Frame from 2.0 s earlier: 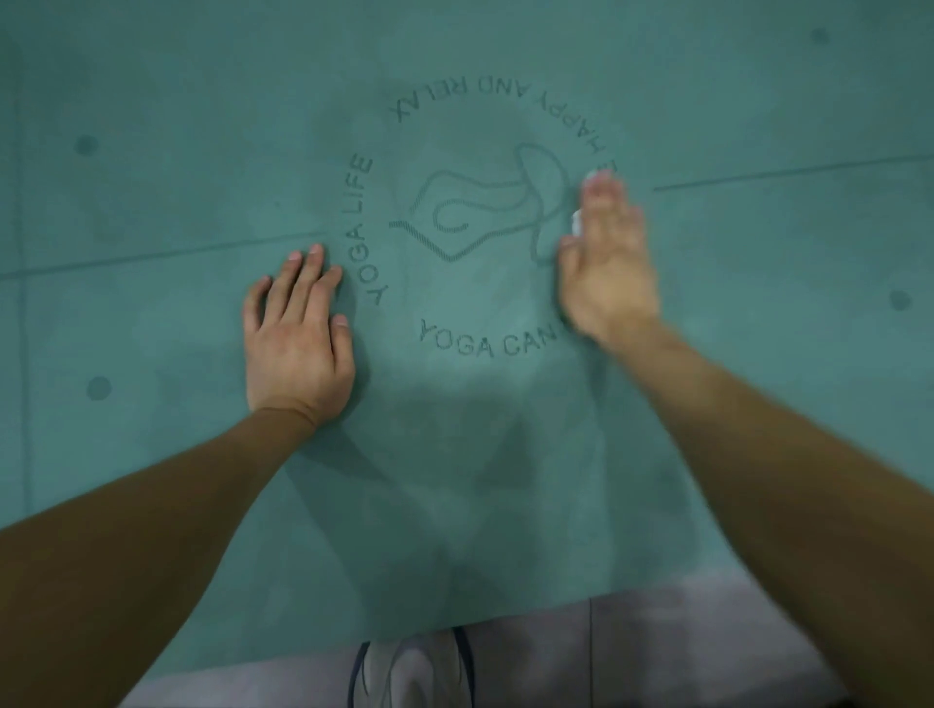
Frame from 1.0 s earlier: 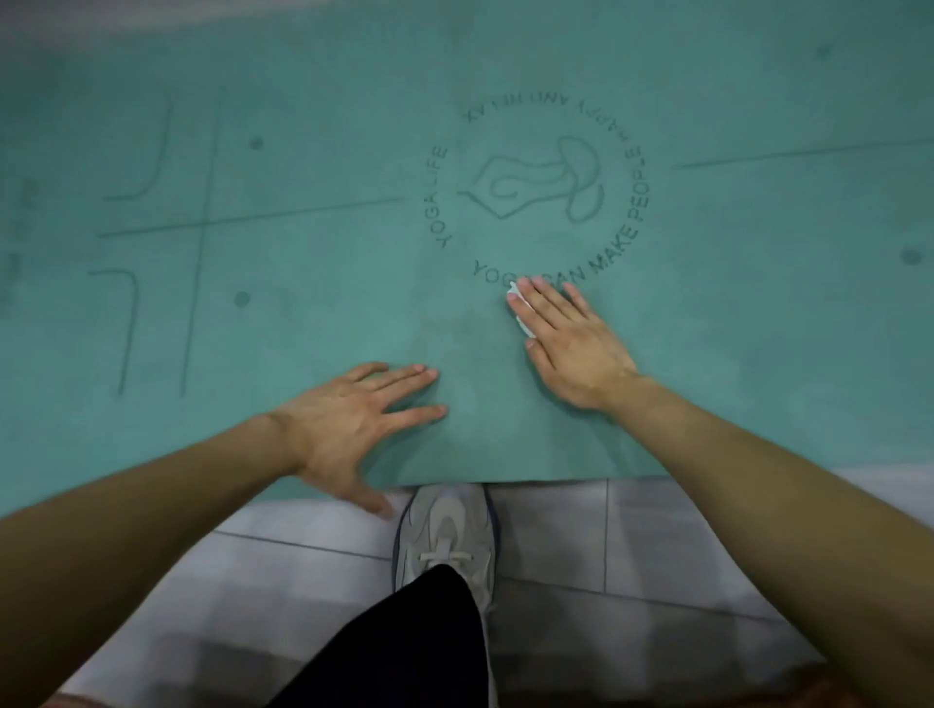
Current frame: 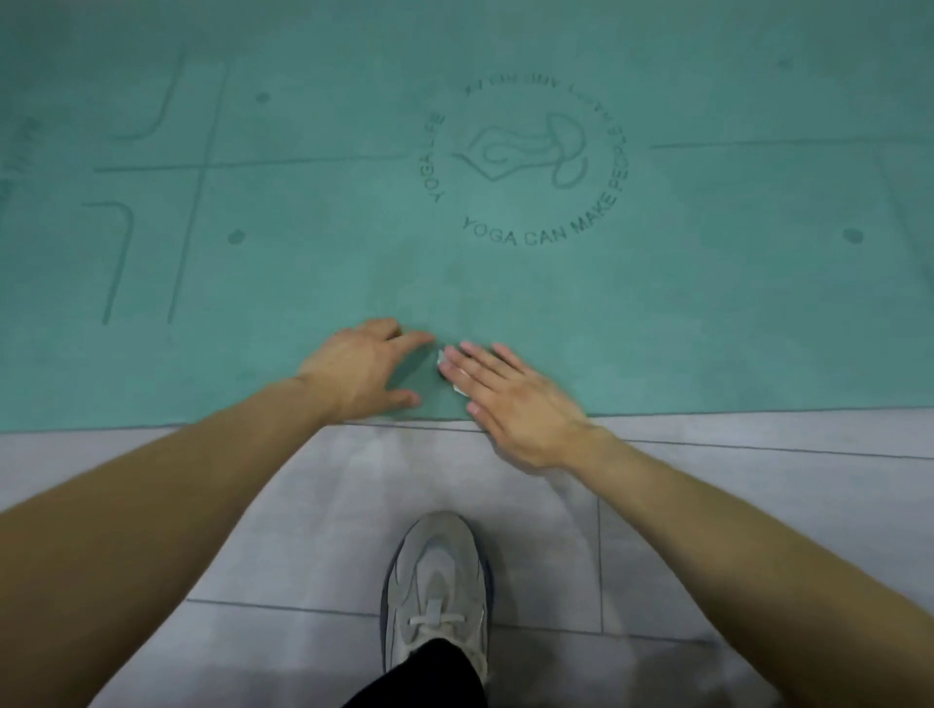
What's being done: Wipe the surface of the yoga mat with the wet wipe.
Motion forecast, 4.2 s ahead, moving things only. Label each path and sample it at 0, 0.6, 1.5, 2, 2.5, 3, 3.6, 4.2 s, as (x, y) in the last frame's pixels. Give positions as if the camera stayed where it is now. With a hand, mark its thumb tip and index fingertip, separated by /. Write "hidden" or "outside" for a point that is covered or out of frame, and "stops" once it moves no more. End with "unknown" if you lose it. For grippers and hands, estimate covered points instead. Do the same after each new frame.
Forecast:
white wet wipe: (450, 371) (605, 284) (667, 353) (730, 343) (660, 304) (480, 418) (578, 329) (617, 300)
green yoga mat: (525, 155) (525, 155) (525, 155) (525, 155) (553, 145) (498, 189) (480, 198) (480, 198)
left hand: (431, 401)/(436, 328) (433, 414)/(452, 283) (433, 419)/(451, 287) (521, 422)/(515, 340) (514, 408)/(503, 408) (432, 452)/(425, 440) (452, 380)/(457, 359) (500, 266)/(488, 231)
right hand: (469, 402)/(445, 357) (607, 301)/(620, 264) (658, 370)/(692, 335) (721, 348)/(765, 322) (648, 326)/(670, 288) (502, 445)/(480, 395) (596, 351)/(584, 318) (612, 304)/(640, 271)

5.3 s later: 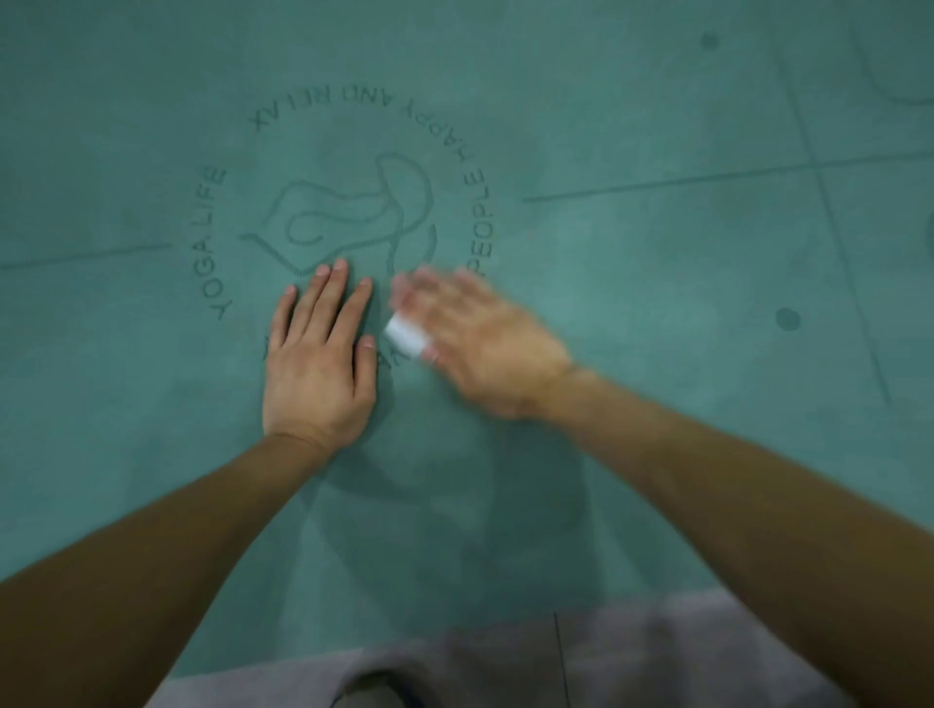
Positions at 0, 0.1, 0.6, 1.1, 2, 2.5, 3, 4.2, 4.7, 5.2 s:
white wet wipe: (409, 334) (525, 191) (526, 179) (468, 270) (642, 263) (568, 350) (576, 375) (574, 358) (560, 349) (546, 397)
white wet wipe: hidden hidden hidden hidden hidden hidden hidden (462, 302) (440, 314) (484, 347)
left hand: (364, 331)/(357, 275) (362, 330)/(354, 274) (346, 334)/(315, 278) (346, 332)/(318, 280) (543, 268)/(534, 269) (531, 311)/(550, 305) (419, 400)/(434, 395) (428, 260)/(434, 295) (394, 293)/(405, 308) (454, 326)/(460, 348)
right hand: (427, 342)/(406, 280) (525, 203)/(536, 150) (422, 273)/(437, 203) (486, 302)/(469, 272) (718, 255)/(723, 261) (569, 328)/(580, 312) (611, 322)/(597, 335) (582, 334)/(595, 336) (579, 335)/(571, 332) (533, 349)/(537, 338)

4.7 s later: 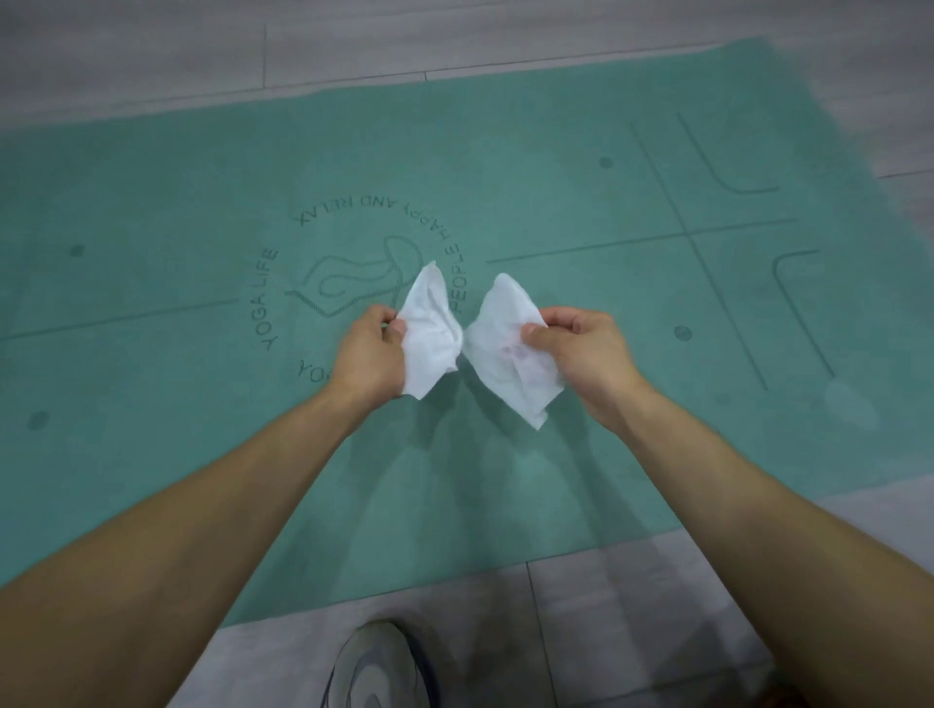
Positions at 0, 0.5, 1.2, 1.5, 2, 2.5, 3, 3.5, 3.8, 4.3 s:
white wet wipe: (512, 347) (505, 380) (496, 374) (522, 375) (498, 357) (479, 382) (484, 376) (482, 324) (493, 343) (488, 361)
white wet wipe: (429, 331) (460, 348) (470, 356) (428, 348) hidden hidden hidden hidden hidden hidden
left hand: (397, 317)/(405, 328) (438, 334)/(443, 351) (458, 367)/(461, 373) (364, 326)/(383, 333) (437, 345)/(461, 321) (471, 352)/(465, 340) (425, 365)/(440, 360) (423, 344)/(429, 313) (410, 329)/(405, 305) (409, 334)/(405, 304)
right hand: (524, 337)/(518, 335) (492, 345)/(496, 341) (487, 357)/(490, 354) (520, 358)/(525, 363) (495, 350)/(499, 335) (501, 363)/(499, 355) (546, 346)/(528, 355) (539, 365)/(491, 320) (455, 387)/(467, 333) (447, 404)/(471, 351)

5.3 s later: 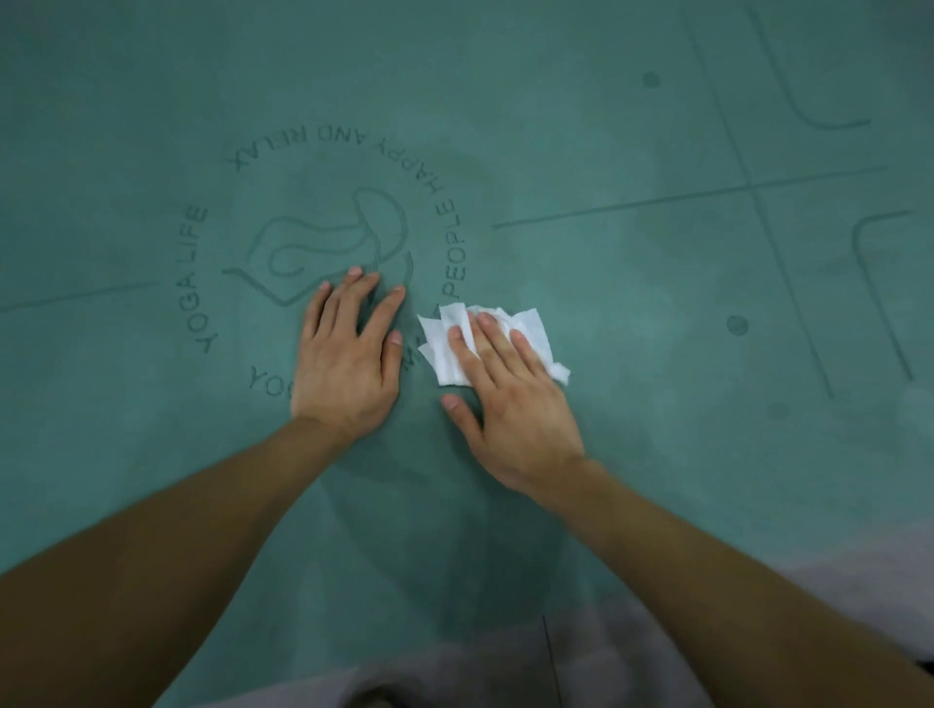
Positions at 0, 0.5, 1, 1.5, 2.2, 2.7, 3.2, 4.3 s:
white wet wipe: (489, 343) (547, 226) (432, 292) (612, 208) (715, 239) (621, 371) (529, 511) (640, 567)
left hand: (389, 324)/(388, 280) (392, 325)/(389, 281) (388, 325)/(386, 288) (394, 329)/(388, 283) (487, 370)/(482, 326) (491, 394)/(483, 338) (492, 562)/(487, 439) (489, 629)/(480, 562)
right hand: (450, 393)/(464, 328) (538, 253)/(553, 208) (440, 326)/(424, 276) (592, 236)/(616, 192) (670, 271)/(717, 225) (576, 433)/(621, 356) (496, 595)/(502, 497) (573, 611)/(623, 525)

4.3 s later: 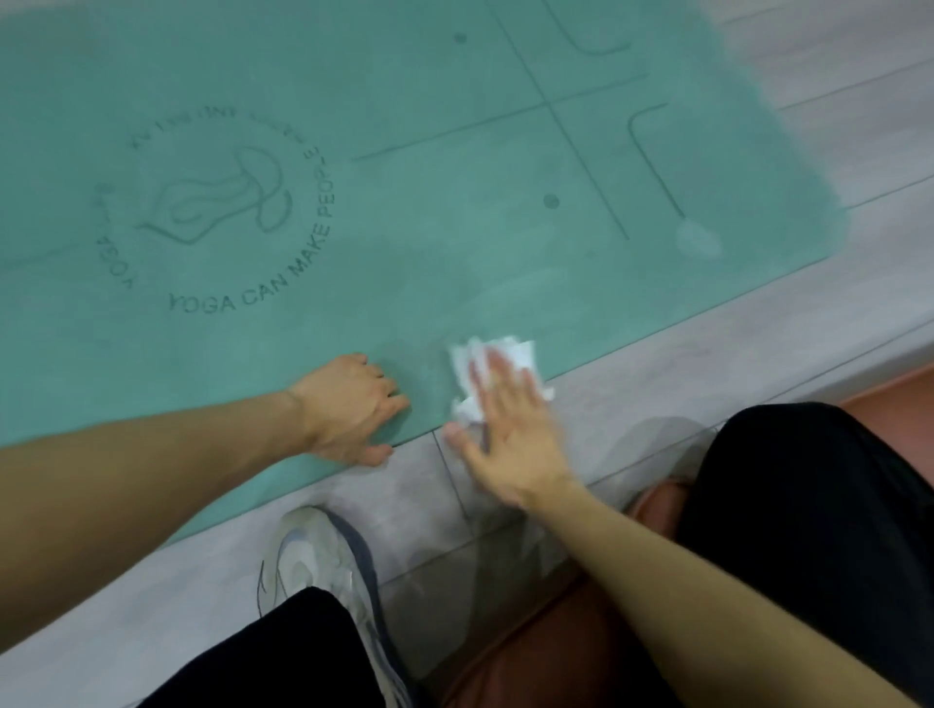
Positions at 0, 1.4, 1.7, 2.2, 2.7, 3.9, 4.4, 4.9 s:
white wet wipe: (496, 375) (471, 350) (606, 308) (550, 271) (496, 252) (529, 146) (476, 140) (500, 184)
left hand: (393, 451)/(386, 414) (373, 381)/(408, 282) (370, 385)/(408, 283) (370, 385)/(407, 281) (401, 336)/(413, 274) (389, 236)/(355, 141) (315, 230)/(314, 222) (294, 246)/(274, 253)
right hand: (451, 416)/(481, 351) (450, 378)/(467, 331) (582, 327)/(612, 292) (523, 289)/(547, 250) (475, 279)/(484, 232) (510, 156)/(525, 124) (448, 166)/(463, 129) (474, 210)/(483, 175)

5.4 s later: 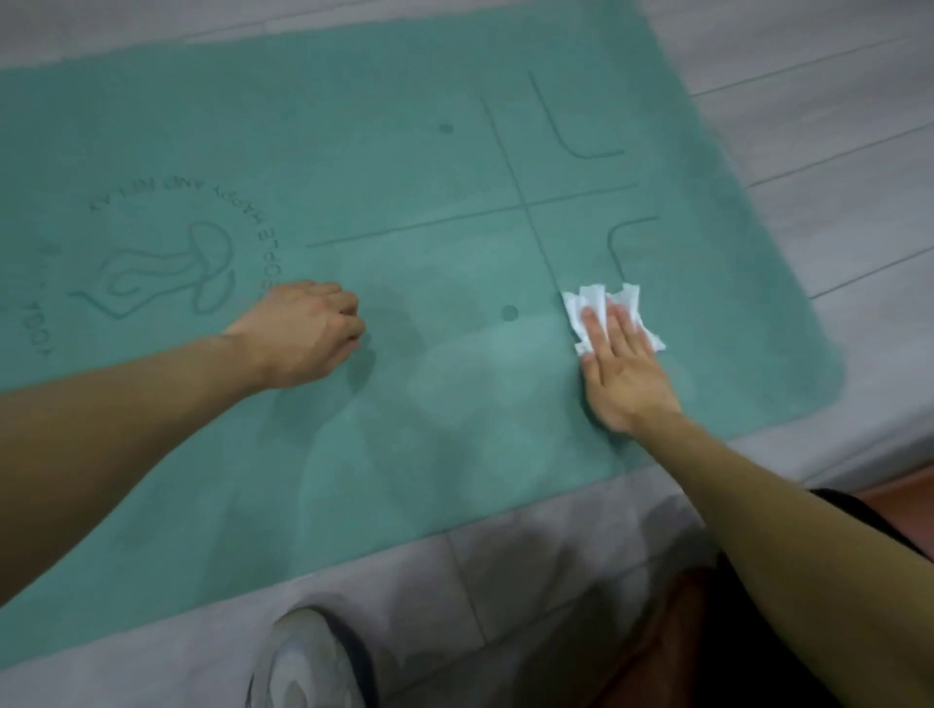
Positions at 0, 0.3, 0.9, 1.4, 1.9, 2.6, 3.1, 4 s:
white wet wipe: (609, 317) (480, 428) (536, 377) (569, 215) (583, 180) (557, 183) (547, 278) (617, 199)
left hand: (361, 335)/(342, 340) (445, 408)/(436, 396) (486, 313)/(479, 296) (460, 217)/(451, 194) (467, 215)/(461, 194) (469, 224)/(460, 194) (532, 285)/(498, 216) (526, 325)/(519, 225)
right hand: (589, 349)/(594, 307) (470, 480)/(454, 428) (544, 413)/(519, 371) (557, 240)/(543, 198) (561, 207)/(561, 167) (536, 208)/(534, 176) (553, 309)/(526, 272) (612, 225)/(601, 191)

